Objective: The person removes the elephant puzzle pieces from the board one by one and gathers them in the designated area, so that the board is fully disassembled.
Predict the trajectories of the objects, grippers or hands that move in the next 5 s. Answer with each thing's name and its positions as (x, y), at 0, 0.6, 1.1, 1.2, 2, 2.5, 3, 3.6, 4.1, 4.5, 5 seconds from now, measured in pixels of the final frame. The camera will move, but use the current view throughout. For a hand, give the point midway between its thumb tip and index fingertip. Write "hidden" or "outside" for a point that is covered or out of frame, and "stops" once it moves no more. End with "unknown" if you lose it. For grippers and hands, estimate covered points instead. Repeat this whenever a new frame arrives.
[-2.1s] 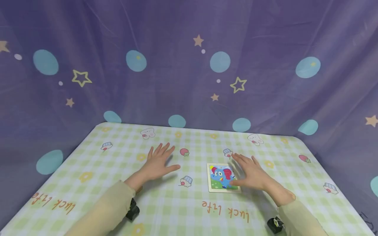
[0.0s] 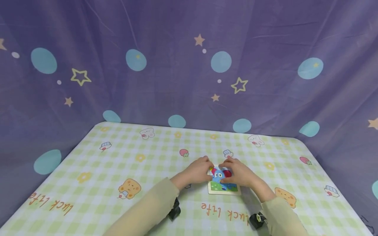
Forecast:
puzzle piece with yellow and red ball: (213, 171) (213, 171) (213, 171) (213, 171) (213, 170) (213, 169) (212, 168) (202, 168) (190, 165) (182, 163) (171, 163)
left hand: (209, 173) (209, 172) (209, 172) (209, 171) (209, 170) (209, 167) (208, 165) (198, 163) (186, 161) (177, 159) (167, 158)

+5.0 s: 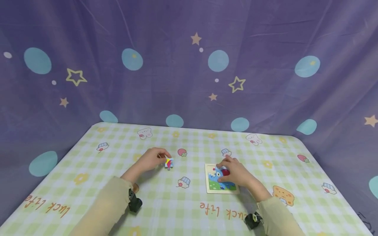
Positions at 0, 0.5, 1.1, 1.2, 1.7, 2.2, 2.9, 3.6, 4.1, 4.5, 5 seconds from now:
puzzle piece with yellow and red ball: (169, 163) (161, 163) stops
left hand: (164, 158) (157, 158) (155, 160) (155, 160) (155, 160) (155, 160) (156, 158) (183, 164) (201, 170) (208, 175) (209, 177)

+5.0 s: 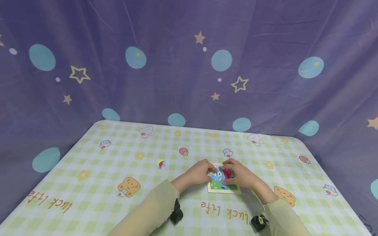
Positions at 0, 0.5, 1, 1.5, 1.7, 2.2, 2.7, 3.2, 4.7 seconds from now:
blue elephant trunk puzzle piece: (215, 177) (215, 177) (215, 175) (207, 172) (203, 172) (191, 172) (180, 171) (169, 172) (159, 175)
left hand: (210, 176) (210, 175) (210, 170) (203, 168) (198, 167) (186, 167) (176, 166) (164, 166) (155, 169)

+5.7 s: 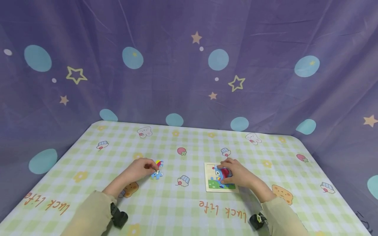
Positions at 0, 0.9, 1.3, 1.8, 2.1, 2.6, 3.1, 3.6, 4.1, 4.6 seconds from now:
green grass puzzle piece: (213, 185) (213, 185) (213, 185) (213, 185) (213, 185) (213, 184) (213, 182) (213, 183) (211, 182) (199, 180)
left hand: (152, 170) (172, 167) (189, 175) (204, 181) (209, 182) (209, 183) (208, 182) (207, 179) (205, 178) (194, 176)

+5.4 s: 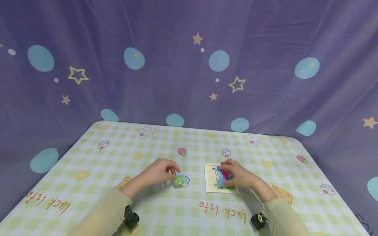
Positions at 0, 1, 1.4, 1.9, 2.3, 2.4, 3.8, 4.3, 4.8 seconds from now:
green grass puzzle piece: (179, 180) (158, 186) (153, 189) (151, 189) (151, 189) (151, 189) hidden hidden (151, 190)
left hand: (174, 176) (154, 179) (151, 183) (150, 183) (150, 184) (149, 184) (191, 176) (204, 171) (210, 169)

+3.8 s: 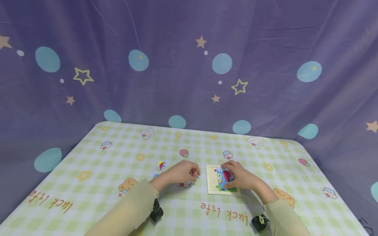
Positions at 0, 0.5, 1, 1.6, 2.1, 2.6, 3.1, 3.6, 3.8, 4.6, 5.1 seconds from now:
elephant head-top puzzle piece: (221, 170) (221, 170) (221, 170) (221, 169) (222, 169) (222, 170) (221, 171) (210, 171) (205, 169) (186, 163) (180, 163)
left hand: (193, 177) (207, 173) (212, 170) (215, 171) (216, 171) (215, 169) (213, 167) (203, 165) (199, 164) (180, 159) (174, 158)

